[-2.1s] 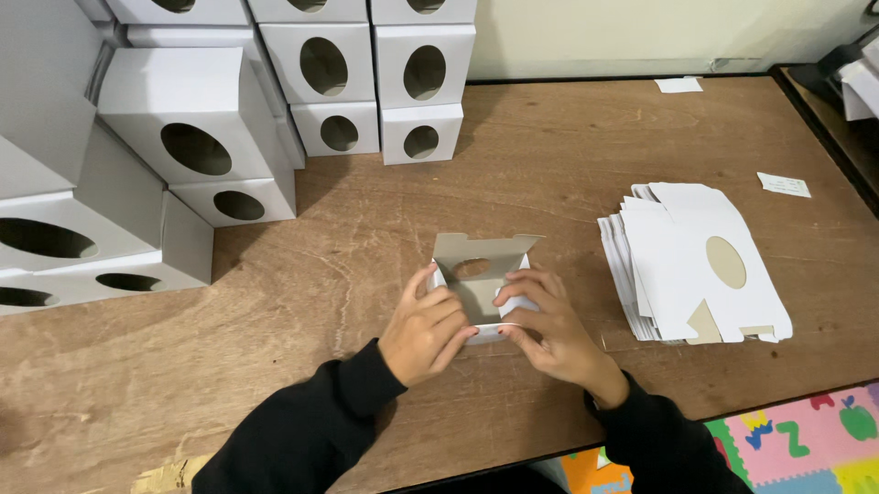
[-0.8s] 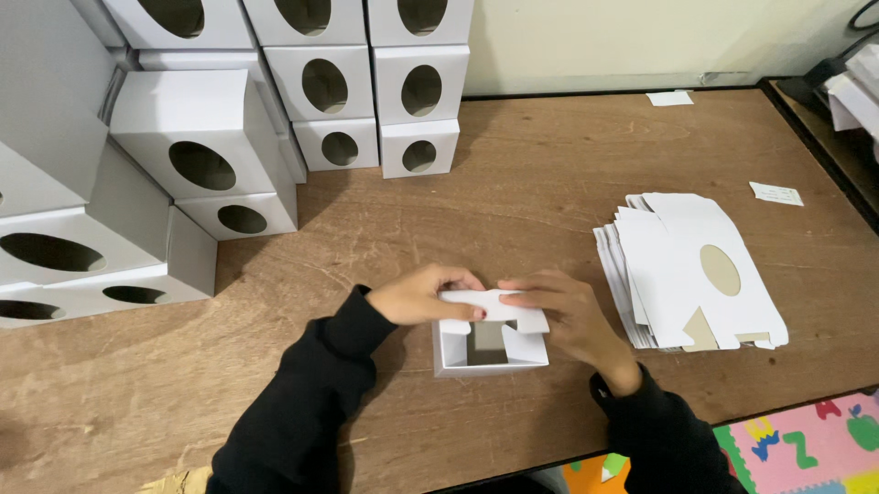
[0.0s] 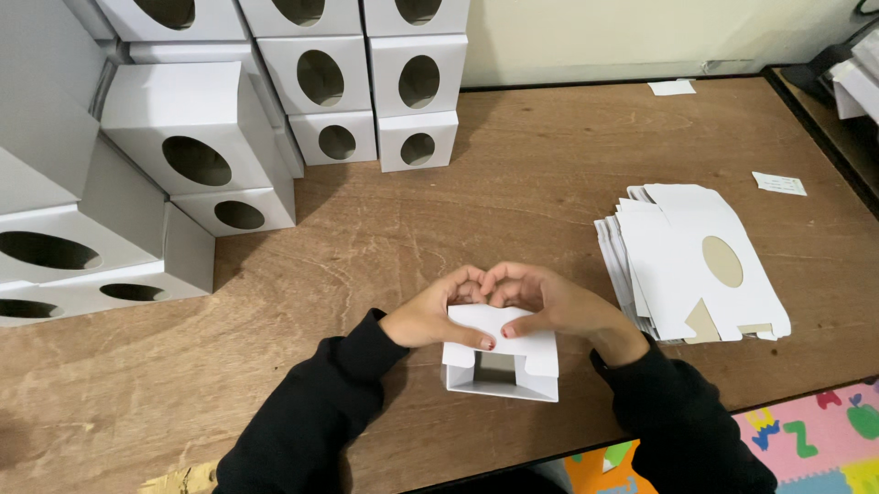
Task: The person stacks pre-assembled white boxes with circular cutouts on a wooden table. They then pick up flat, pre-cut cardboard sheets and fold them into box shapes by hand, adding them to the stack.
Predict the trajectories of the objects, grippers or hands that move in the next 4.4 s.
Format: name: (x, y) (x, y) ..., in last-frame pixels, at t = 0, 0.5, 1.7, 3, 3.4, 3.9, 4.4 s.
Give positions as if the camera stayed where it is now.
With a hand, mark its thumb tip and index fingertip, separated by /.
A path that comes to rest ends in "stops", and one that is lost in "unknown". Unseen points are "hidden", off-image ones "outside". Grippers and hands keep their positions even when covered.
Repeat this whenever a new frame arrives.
white cardboard box with oval cutout: (500, 353) (501, 341) (502, 348) (494, 251) (493, 253) (392, 236) (146, 41)
left hand: (494, 356)/(495, 298) (493, 331)/(492, 307) (467, 321)/(497, 305) (470, 264)/(452, 235) (477, 298)/(466, 224) (403, 308)/(420, 300) (188, 155)/(203, 128)
right hand: (502, 347)/(481, 301) (505, 325)/(495, 311) (530, 312)/(541, 325) (498, 272)/(519, 230) (506, 294)/(525, 219) (431, 300)/(456, 190) (215, 117)/outside

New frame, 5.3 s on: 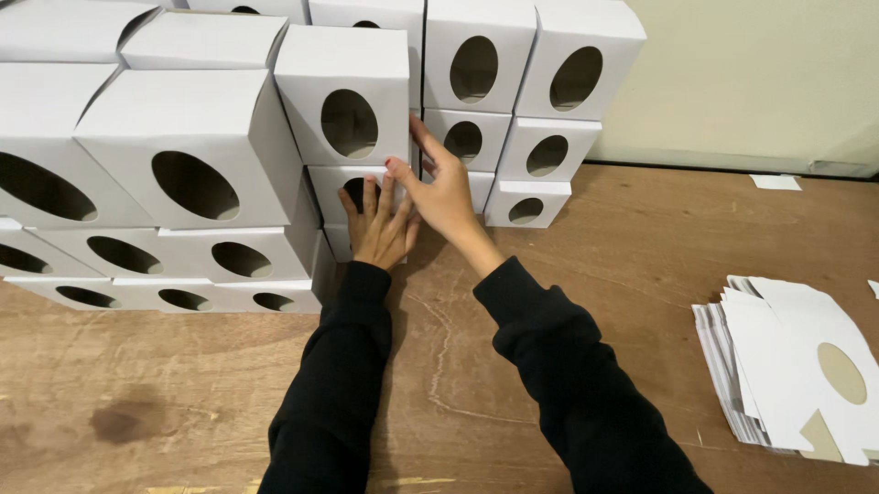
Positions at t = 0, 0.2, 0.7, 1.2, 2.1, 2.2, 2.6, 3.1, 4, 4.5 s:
white cardboard box with oval cutout: (810, 368) (810, 368) (810, 368) (793, 361) (852, 345) (855, 328) (672, 277) (574, 277) (558, 236) (551, 238)
left hand: (422, 222)/(421, 192) (431, 239)/(425, 206) (691, 364)/(733, 340) (744, 377)/(723, 336) (769, 349)/(782, 339) (776, 353)/(802, 336) (627, 328)/(632, 280) (534, 334)/(552, 238) (558, 233)/(534, 252) (539, 280)/(513, 216)
right hand: (388, 168)/(412, 120) (391, 185)/(424, 132) (769, 316)/(754, 281) (796, 389)/(835, 387) (844, 368)/outside (833, 363)/outside (674, 354)/(670, 313) (617, 356)/(597, 274) (631, 237)/(613, 250) (634, 233)/(666, 191)

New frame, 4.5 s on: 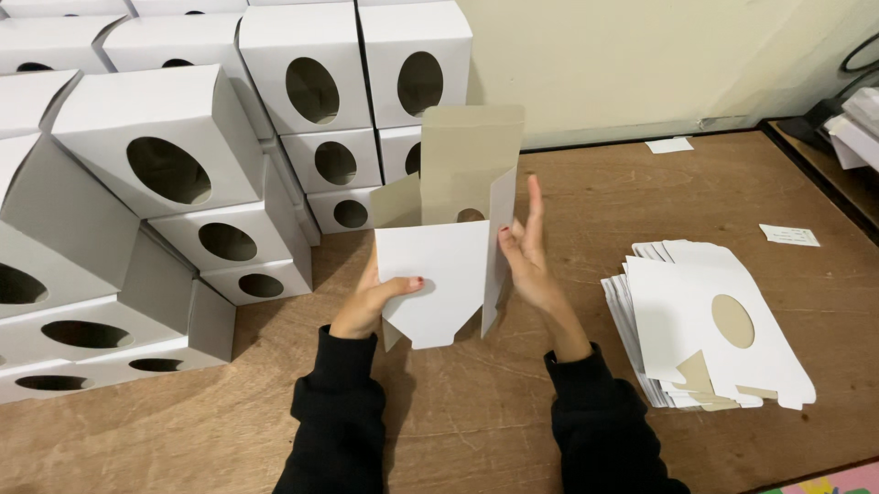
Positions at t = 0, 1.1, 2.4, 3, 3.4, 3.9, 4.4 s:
white cardboard box with oval cutout: (442, 247) (494, 314) (499, 368) (495, 386) (509, 372) (495, 359) (509, 318)
left hand: (427, 294)/(399, 232) (430, 262)/(463, 285) (472, 403)/(491, 328) (488, 339)/(494, 360) (491, 340)/(504, 320) (450, 295)/(479, 307) (508, 403)/(519, 330)
right hand: (508, 232)/(534, 184) (556, 245)/(545, 294) (667, 335)/(638, 325) (511, 342)/(491, 359) (499, 345)/(502, 358) (520, 302)/(491, 314) (522, 251)/(501, 268)

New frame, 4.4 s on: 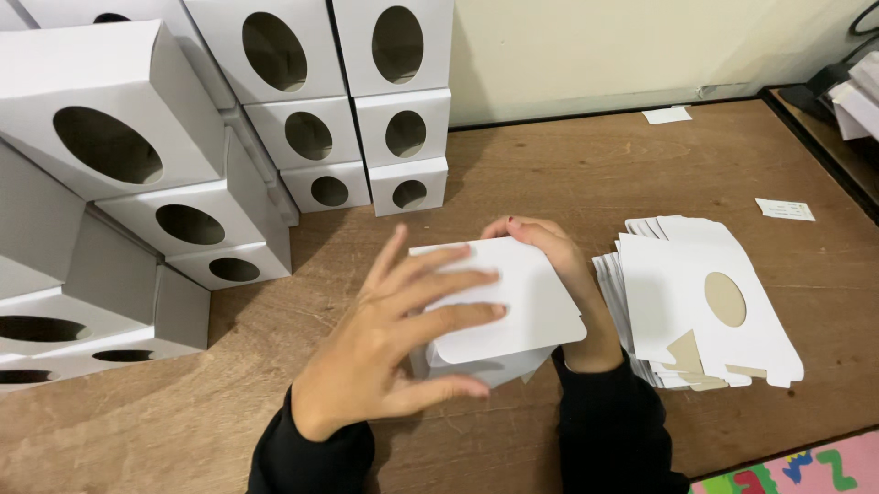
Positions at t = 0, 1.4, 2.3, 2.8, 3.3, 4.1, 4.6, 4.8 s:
white cardboard box with oval cutout: (494, 309) (486, 407) (487, 268) (477, 314) (485, 329) (477, 293) (447, 292) (450, 290)
left hand: (492, 405)/(504, 325) (421, 323)/(458, 279) (497, 341)/(424, 209) (499, 385)/(484, 245) (487, 417)/(497, 251) (488, 373)/(450, 213) (481, 383)/(422, 213) (487, 359)/(443, 215)
right hand: (510, 233)/(487, 252) (531, 296)/(489, 282) (581, 304)/(552, 229) (506, 317)/(500, 281) (528, 313)/(505, 289) (491, 359)/(452, 302) (437, 383)/(428, 238) (440, 361)/(454, 222)

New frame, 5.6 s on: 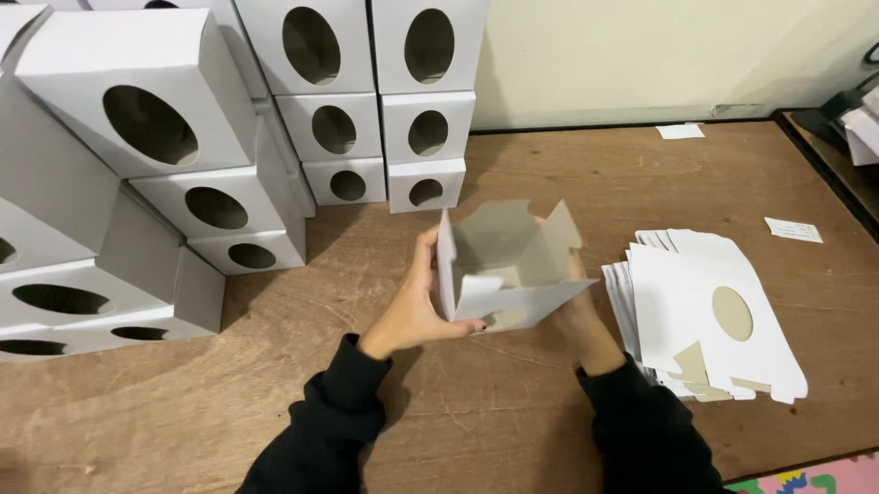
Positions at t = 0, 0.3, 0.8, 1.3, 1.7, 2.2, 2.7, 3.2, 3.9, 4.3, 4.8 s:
white cardboard box with oval cutout: (505, 270) (495, 325) (496, 337) (493, 333) (500, 333) (494, 333) stops
left hand: (484, 341)/(454, 234) (481, 397)/(464, 289) (483, 343)/(475, 309) (481, 347)/(474, 297) (457, 336)/(471, 300) (479, 303)/(468, 299) (448, 311)/(436, 332) (455, 346)/(432, 366) (445, 356)/(427, 378) (433, 396)/(427, 371) (465, 388)/(469, 360)
right hand: (561, 253)/(531, 232) (553, 309)/(514, 285) (534, 329)/(499, 294) (500, 298)/(501, 290) (555, 273)/(563, 266) (503, 326)/(524, 302) (526, 305)/(544, 329) (531, 335)/(555, 366) (531, 365)/(546, 375) (563, 388)/(591, 347) (520, 375)/(516, 344)

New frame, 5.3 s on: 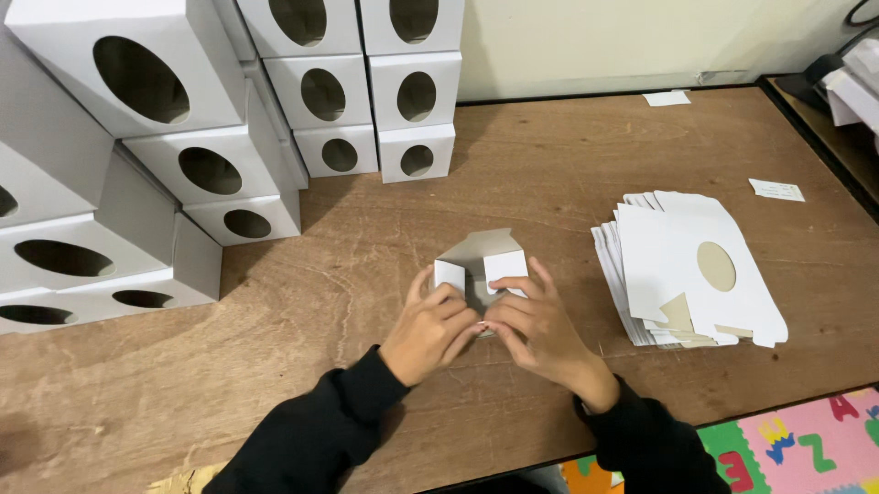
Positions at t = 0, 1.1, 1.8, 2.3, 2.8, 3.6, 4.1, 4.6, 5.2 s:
white cardboard box with oval cutout: (481, 285) (450, 286) (455, 283) (457, 284) (357, 264) (264, 246) (246, 258) stops
flat white die-cut cardboard sheet: (698, 268) (698, 268) (698, 268) (698, 268) (698, 268) (698, 268) (698, 268) (665, 264) (672, 255)
left hand: (484, 333)/(475, 334) (437, 325)/(421, 329) (440, 326)/(427, 314) (442, 338)/(437, 324) (343, 331)/(341, 340) (270, 295)/(265, 300) (400, 327)/(391, 326) (628, 295)/(611, 287) (637, 293)/(641, 269)
right hand: (486, 330)/(490, 334) (532, 333)/(537, 325) (457, 296)/(482, 240) (459, 342)/(485, 239) (375, 334)/(389, 254) (283, 291)/(297, 225) (399, 314)/(392, 255) (709, 293)/(727, 281) (688, 301)/(717, 288)

